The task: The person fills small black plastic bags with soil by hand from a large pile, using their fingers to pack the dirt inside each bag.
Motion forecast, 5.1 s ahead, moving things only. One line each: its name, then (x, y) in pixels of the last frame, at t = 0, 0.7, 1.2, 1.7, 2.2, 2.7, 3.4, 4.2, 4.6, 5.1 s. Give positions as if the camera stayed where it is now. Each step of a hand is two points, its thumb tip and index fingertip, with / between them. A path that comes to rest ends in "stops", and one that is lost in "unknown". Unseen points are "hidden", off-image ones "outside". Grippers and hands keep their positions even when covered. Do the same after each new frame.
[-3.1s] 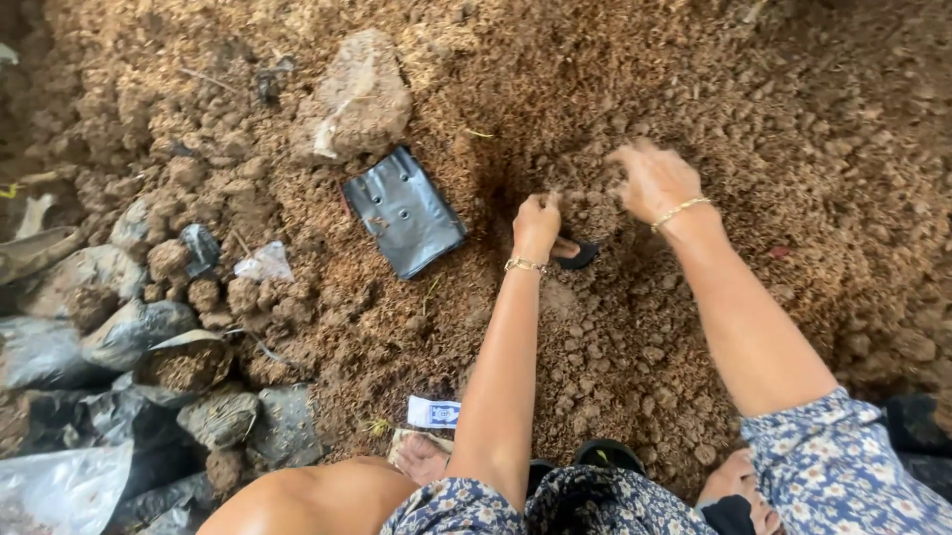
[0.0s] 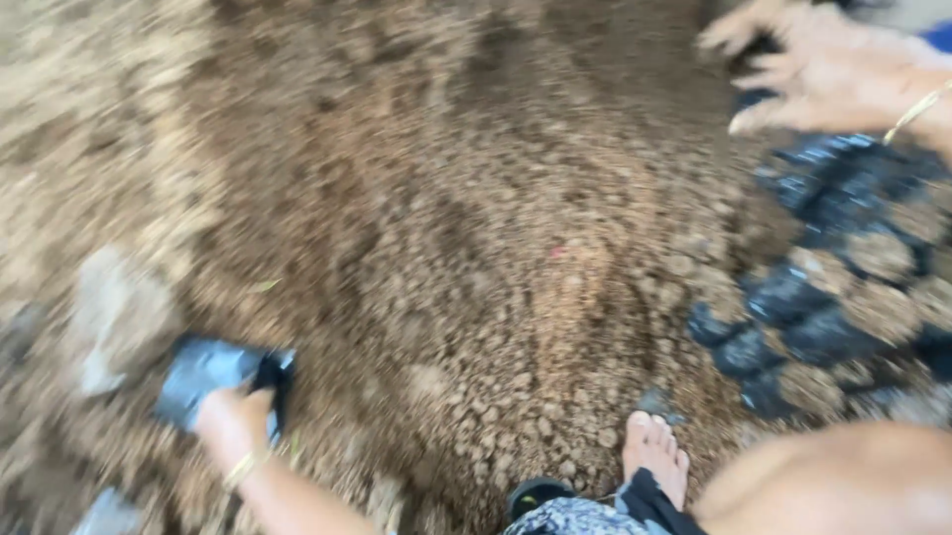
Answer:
small black plastic bag: (241, 379) (250, 383) (222, 388) (83, 392) (403, 324) (432, 299) (426, 313) (413, 299) (406, 304) (410, 277)
left hand: (267, 393)/(253, 395) (254, 378)/(251, 390) (255, 377)/(244, 399) (99, 385)/(102, 413) (392, 312)/(380, 310) (426, 293)/(416, 307) (455, 303)/(424, 323) (407, 294)/(401, 319) (403, 289)/(395, 302) (398, 305)/(407, 300)
right hand: (731, 137)/(707, 64) (349, 419)/(282, 379) (315, 414)/(238, 383) (316, 425)/(264, 396) (405, 299)/(418, 299) (413, 266)/(433, 260) (404, 287)/(404, 282) (417, 274)/(438, 278) (409, 278)/(428, 280) (433, 279)/(413, 254)

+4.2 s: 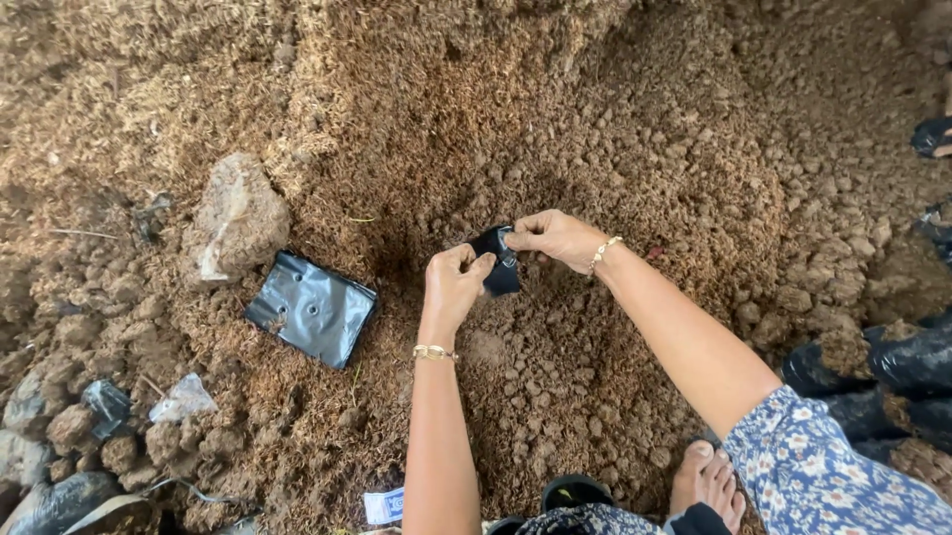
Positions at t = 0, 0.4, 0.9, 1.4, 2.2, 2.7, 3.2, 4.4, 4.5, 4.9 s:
small black plastic bag: (497, 262) (490, 265) (497, 240) (447, 240) (449, 228) (472, 263) (511, 292) (426, 234) (427, 231) (484, 255)
left hand: (492, 255)/(481, 278) (491, 249)/(480, 260) (478, 265)/(488, 261) (429, 265)/(434, 239) (430, 247)/(439, 228) (456, 276)/(463, 259) (489, 279)/(496, 286) (419, 264)/(404, 210) (421, 264)/(405, 210) (470, 272)/(472, 238)
right hand: (504, 238)/(524, 247) (496, 241)/(513, 246) (516, 248)/(502, 218) (528, 185)/(574, 140) (519, 209)/(547, 174) (533, 283)/(534, 240) (508, 203)/(506, 201) (496, 249)/(495, 246) (452, 302)/(445, 284) (498, 202)/(515, 210)

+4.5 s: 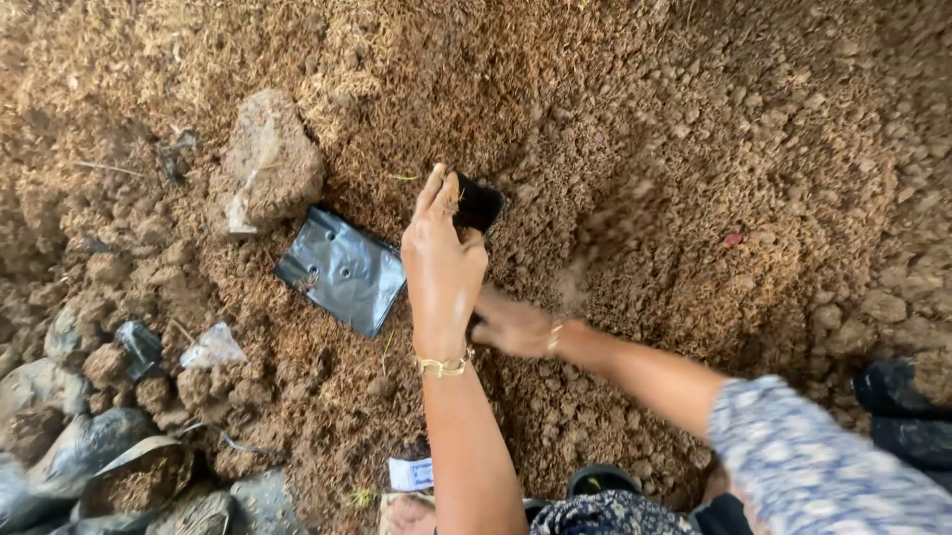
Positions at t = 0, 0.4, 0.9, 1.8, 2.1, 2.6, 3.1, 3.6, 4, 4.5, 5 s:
small black plastic bag: (476, 205) (533, 231) (534, 246) (533, 272) (524, 233) (515, 240) (518, 262) (548, 241) (537, 251) (528, 266) (521, 270)
left hand: (467, 243)/(452, 179) (516, 249)/(520, 210) (521, 257)/(519, 235) (521, 250)/(513, 230) (524, 239)/(520, 218) (502, 252)/(501, 226) (498, 270)/(502, 234) (533, 257)/(536, 231) (521, 260)/(516, 229) (513, 257)/(509, 243) (512, 260)/(512, 241)
right hand: (491, 277)/(484, 256) (548, 166)/(564, 175) (590, 227)/(602, 158) (527, 196)/(534, 180) (525, 223)/(525, 196) (517, 377)/(499, 333) (566, 87)/(580, 84) (571, 245)/(571, 187) (564, 241)/(566, 213) (516, 219)/(515, 194) (556, 259)/(531, 254)

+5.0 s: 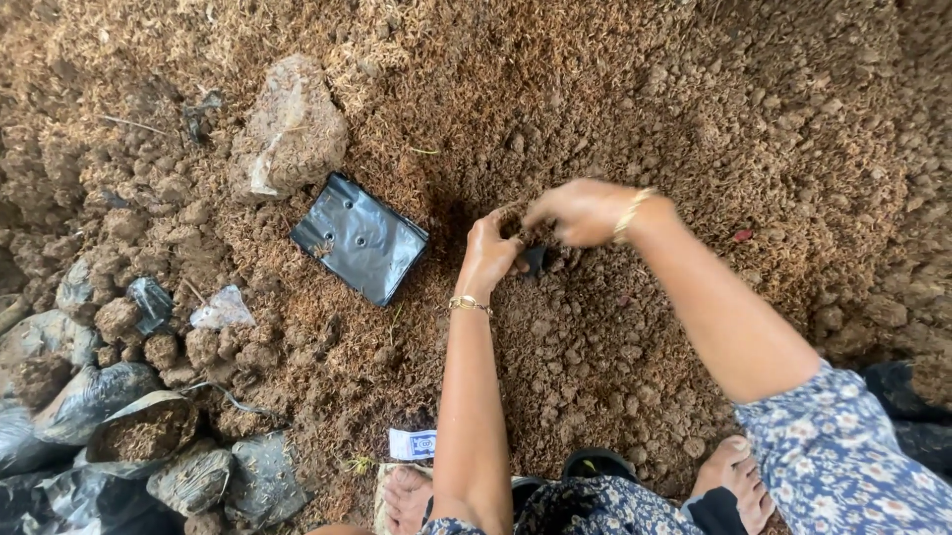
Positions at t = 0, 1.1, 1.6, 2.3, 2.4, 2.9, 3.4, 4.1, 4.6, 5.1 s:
small black plastic bag: (531, 251) (537, 237) (532, 248) (532, 248) (535, 247) (515, 226) (506, 237) (514, 225) (504, 214) (506, 224)
left hand: (523, 240)/(524, 223) (520, 242)/(511, 212) (515, 238)/(514, 220) (532, 240)/(529, 216) (528, 235)/(532, 219) (489, 234)/(507, 196) (484, 235)/(487, 220) (487, 226)/(489, 217) (474, 210)/(483, 193) (465, 215)/(478, 204)
right hand: (568, 240)/(543, 235) (577, 188)/(573, 194) (513, 155)/(513, 141) (550, 213)/(552, 220) (548, 216)/(548, 218) (526, 370)/(508, 325) (572, 185)/(539, 216) (543, 193)/(540, 203) (567, 216)/(559, 172) (565, 234)/(557, 179)

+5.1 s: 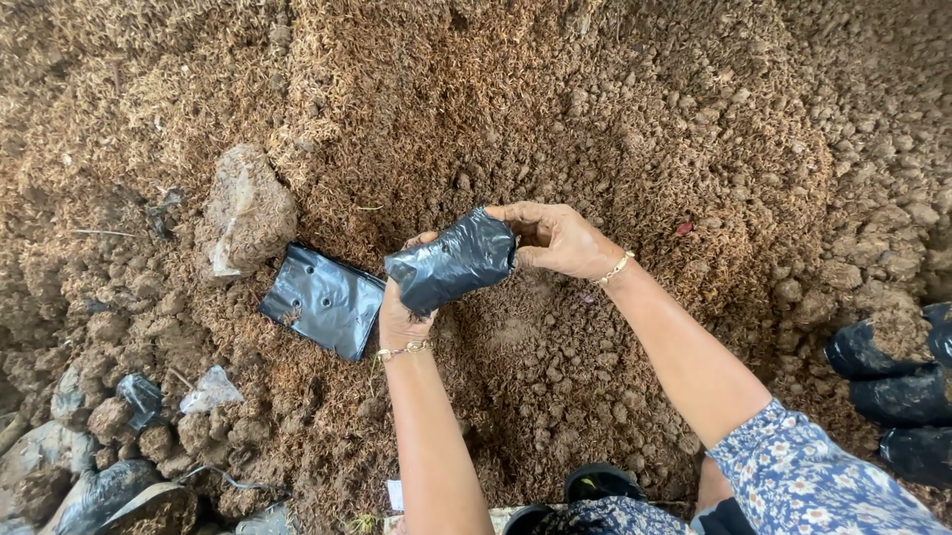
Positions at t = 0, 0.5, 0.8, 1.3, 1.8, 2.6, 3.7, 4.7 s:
small black plastic bag: (452, 262) (455, 268) (467, 269) (493, 284) (484, 282) (486, 289) (494, 282) (494, 280)
left hand: (417, 260)/(428, 247) (415, 254)/(432, 246) (444, 269)/(457, 239) (475, 280)/(473, 281) (477, 290)/(472, 278) (471, 287)/(467, 281) (478, 284)/(476, 271) (479, 285)/(480, 272)
right hand: (502, 261)/(487, 213) (499, 249)/(488, 237) (495, 263)/(496, 260) (494, 281)/(498, 267) (505, 277)/(489, 255) (550, 248)/(569, 204) (574, 220)/(577, 214) (526, 255)/(534, 204)

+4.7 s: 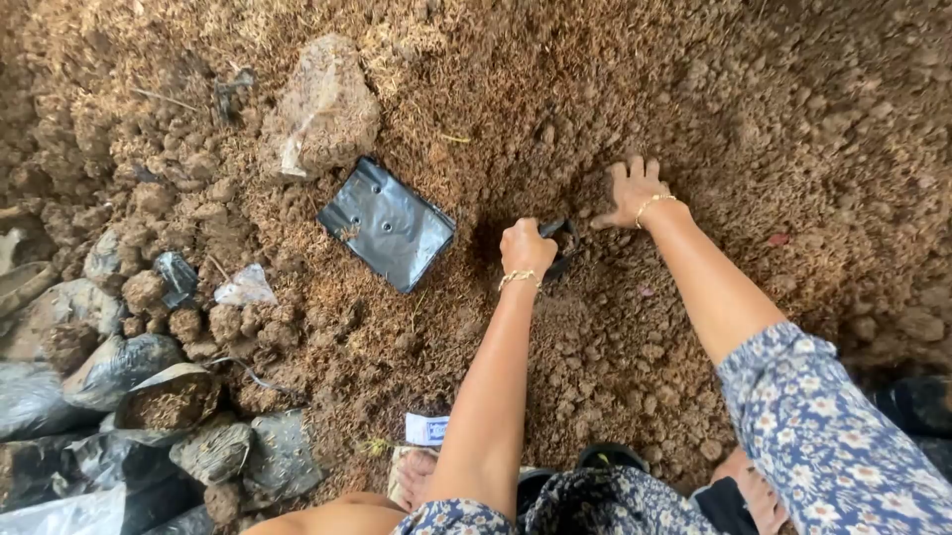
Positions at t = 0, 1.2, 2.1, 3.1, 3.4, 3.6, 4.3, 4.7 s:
left hand: (539, 250)/(541, 236) (536, 248)/(546, 235) (534, 255)/(539, 234) (543, 252)/(541, 227) (527, 252)/(513, 228) (530, 252)/(518, 229) (533, 254)/(536, 245) (528, 248)/(532, 234)
right hand: (594, 230)/(614, 179) (651, 145)/(620, 155) (553, 242)/(548, 219) (592, 223)/(595, 188) (534, 222)/(541, 189) (547, 239)/(554, 203) (552, 231)/(541, 221) (553, 237)/(539, 233)

